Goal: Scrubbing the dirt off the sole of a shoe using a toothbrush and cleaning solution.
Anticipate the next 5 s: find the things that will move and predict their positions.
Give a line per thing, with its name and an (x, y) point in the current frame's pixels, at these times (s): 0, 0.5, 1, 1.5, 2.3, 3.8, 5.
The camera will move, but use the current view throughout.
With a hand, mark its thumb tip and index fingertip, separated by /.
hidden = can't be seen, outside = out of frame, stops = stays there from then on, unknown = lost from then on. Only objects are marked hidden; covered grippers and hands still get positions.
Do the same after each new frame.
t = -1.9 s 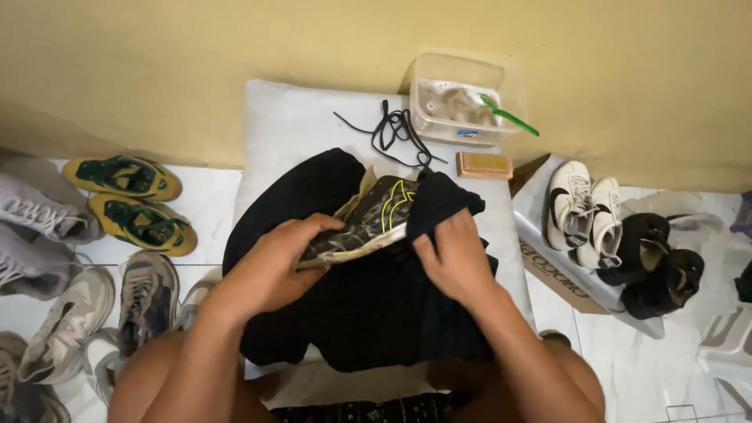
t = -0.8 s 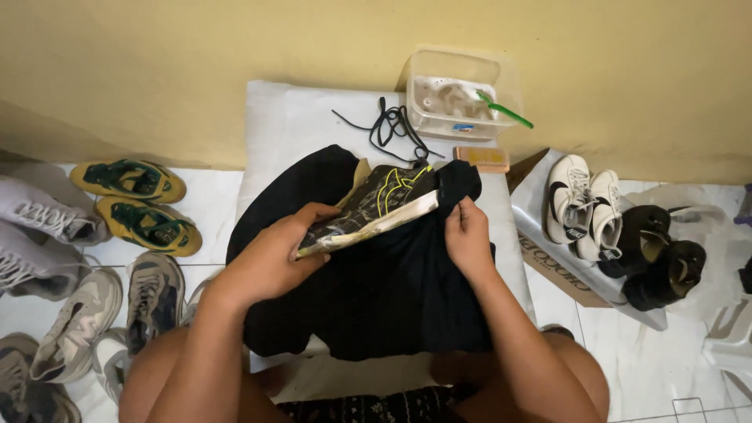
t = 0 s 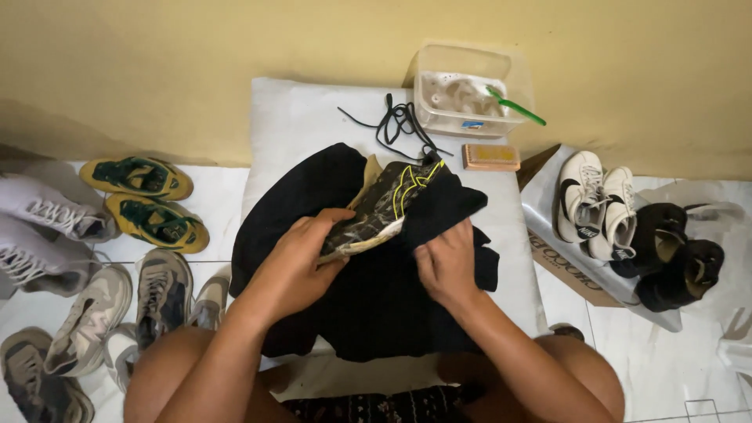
dark sneaker with camouflage sole: (383, 208) (392, 206) (384, 211) (406, 194) (395, 187) (396, 185) (386, 201)
black cloth: (370, 284) (367, 280) (373, 284) (367, 264) (352, 283) (363, 276) (377, 286)
left hand: (344, 257)/(357, 210) (342, 261)/(352, 213) (345, 261)/(354, 215) (367, 266)/(375, 217) (332, 278)/(360, 218) (359, 268)/(360, 216) (343, 247)/(337, 217)
right hand: (421, 241)/(411, 227) (366, 292)/(370, 285) (436, 237)/(439, 224) (362, 307)/(365, 300) (374, 264)/(389, 235) (377, 262)/(399, 202) (476, 200)/(467, 171)

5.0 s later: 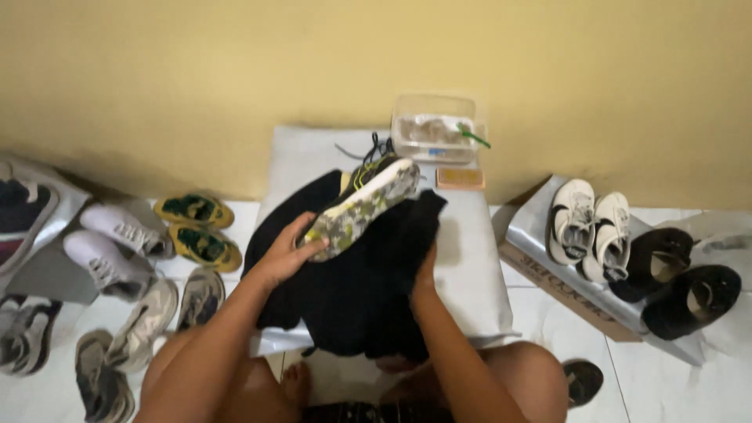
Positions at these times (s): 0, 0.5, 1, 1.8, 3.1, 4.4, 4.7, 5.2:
dark sneaker with camouflage sole: (361, 209) (356, 209) (356, 222) (334, 275) (360, 212) (365, 230) (361, 228) (353, 221)
black cloth: (353, 276) (350, 276) (352, 286) (340, 348) (322, 280) (361, 283) stops
green toothbrush: (474, 136) (474, 136) (474, 136) (474, 136) (474, 136) (472, 139) (465, 148) (432, 202)
left hand: (326, 242)/(324, 221) (322, 245)/(324, 223) (316, 264)/(323, 233) (280, 335)/(303, 293) (314, 249)/(326, 246) (323, 258)/(326, 235) (330, 288)/(322, 226) (320, 269)/(306, 216)
right hand: (430, 206)/(427, 186) (406, 214)/(405, 194) (411, 247)/(410, 228) (396, 247)/(397, 231) (330, 287)/(333, 274) (477, 141)/(476, 137) (483, 166)/(482, 149) (455, 247)/(446, 217)

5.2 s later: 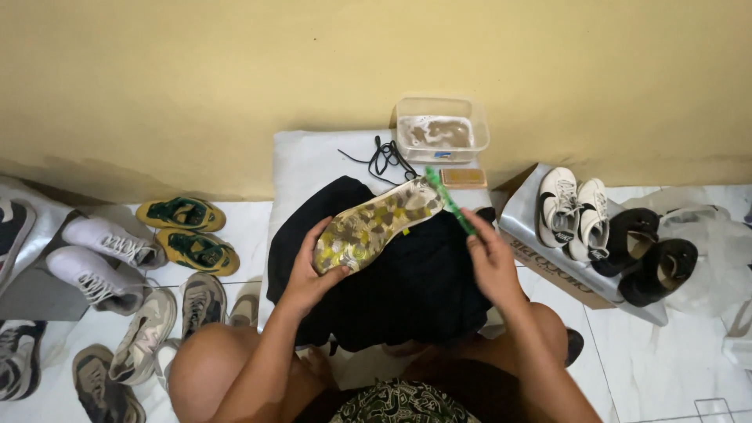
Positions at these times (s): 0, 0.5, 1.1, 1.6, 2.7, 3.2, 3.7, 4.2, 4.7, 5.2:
green toothbrush: (450, 202) (438, 226) (418, 233) (412, 230) (412, 228) (393, 243) (396, 235) (363, 266) (389, 241) (374, 259)
left hand: (350, 271)/(329, 220) (355, 274)/(342, 225) (358, 258)/(341, 215) (355, 258)/(338, 214) (375, 269)/(344, 216) stops
right hand: (473, 242)/(464, 215) (462, 261)/(454, 238) (436, 258)/(427, 239) (433, 263)/(423, 242) (434, 262)/(425, 240) (418, 271)/(407, 254) (421, 264)/(411, 243) (397, 283)/(381, 270) (415, 268)/(405, 250) (400, 280)/(389, 266)

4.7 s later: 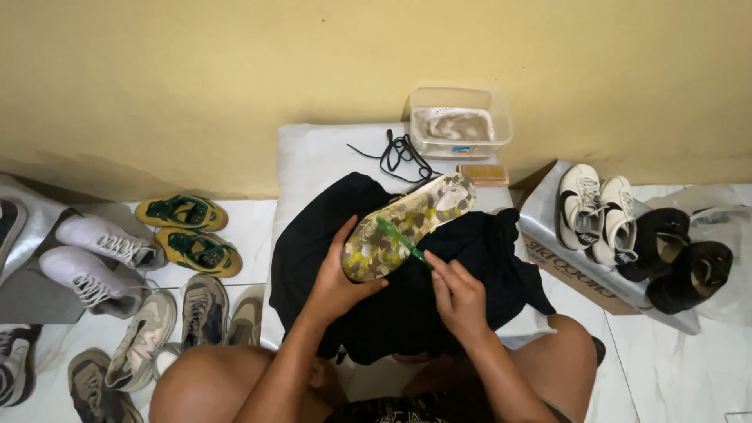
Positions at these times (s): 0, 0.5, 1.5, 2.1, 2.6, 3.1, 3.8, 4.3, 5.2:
green toothbrush: (407, 243) (389, 264) (417, 245) (438, 226) (427, 234) (415, 244) (442, 214) (478, 126) (393, 265)
left hand: (393, 282)/(358, 216) (391, 278)/(355, 215) (385, 275)/(352, 216) (387, 274)/(353, 216) (384, 272)/(353, 215) (381, 269)/(347, 214) (383, 271)/(351, 215) stops
right hand: (436, 274)/(425, 254) (418, 287)/(406, 271) (436, 273)/(430, 253) (457, 259)/(454, 239) (447, 267)/(440, 250) (438, 272)/(432, 251) (461, 246)/(457, 225) (489, 127)/(481, 129) (421, 290)/(409, 273)

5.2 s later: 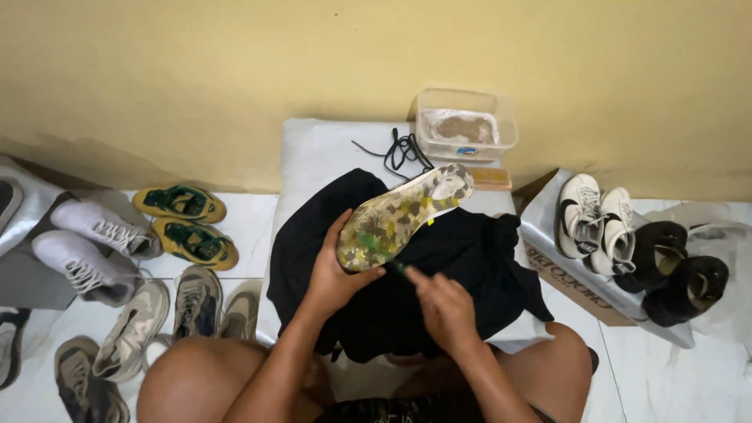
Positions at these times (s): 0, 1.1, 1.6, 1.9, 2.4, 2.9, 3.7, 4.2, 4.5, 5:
green toothbrush: (394, 263) (392, 262) (378, 269) (388, 253) (396, 254) (370, 276) (380, 272) (407, 254) (420, 246) (389, 267)
right hand: (420, 289)/(409, 272) (412, 285)/(401, 271) (405, 289)/(393, 274) (411, 286)/(401, 264) (423, 282)/(411, 261) (404, 295)/(393, 287) (413, 293)/(401, 281) (430, 278)/(423, 262) (439, 272)/(433, 256) (420, 288)/(409, 274)

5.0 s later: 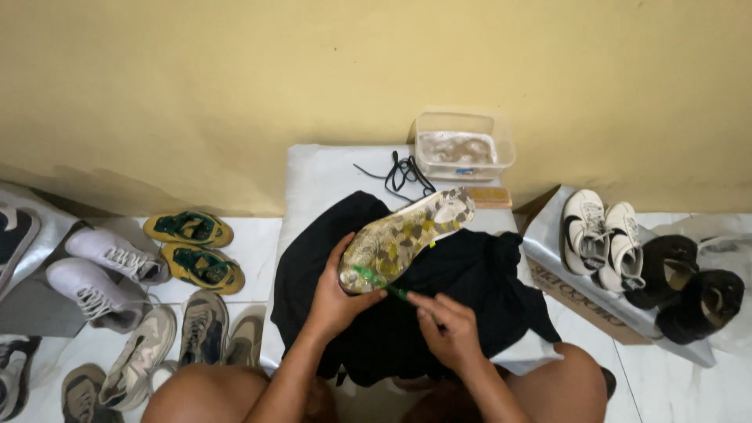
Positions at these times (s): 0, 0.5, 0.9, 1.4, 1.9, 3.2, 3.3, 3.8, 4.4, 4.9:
green toothbrush: (389, 288) (419, 265) (399, 289) (407, 277) (386, 294) (486, 156) (485, 152) (484, 191) (395, 293) (388, 295)
right hand: (421, 309)/(409, 295) (440, 293)/(433, 275) (422, 308)/(412, 293) (431, 298)/(424, 284) (419, 310)/(407, 299) (501, 158)/(499, 157) (500, 159)/(495, 156) (505, 223)/(501, 205) (431, 315)/(419, 299) (425, 315)/(409, 302)

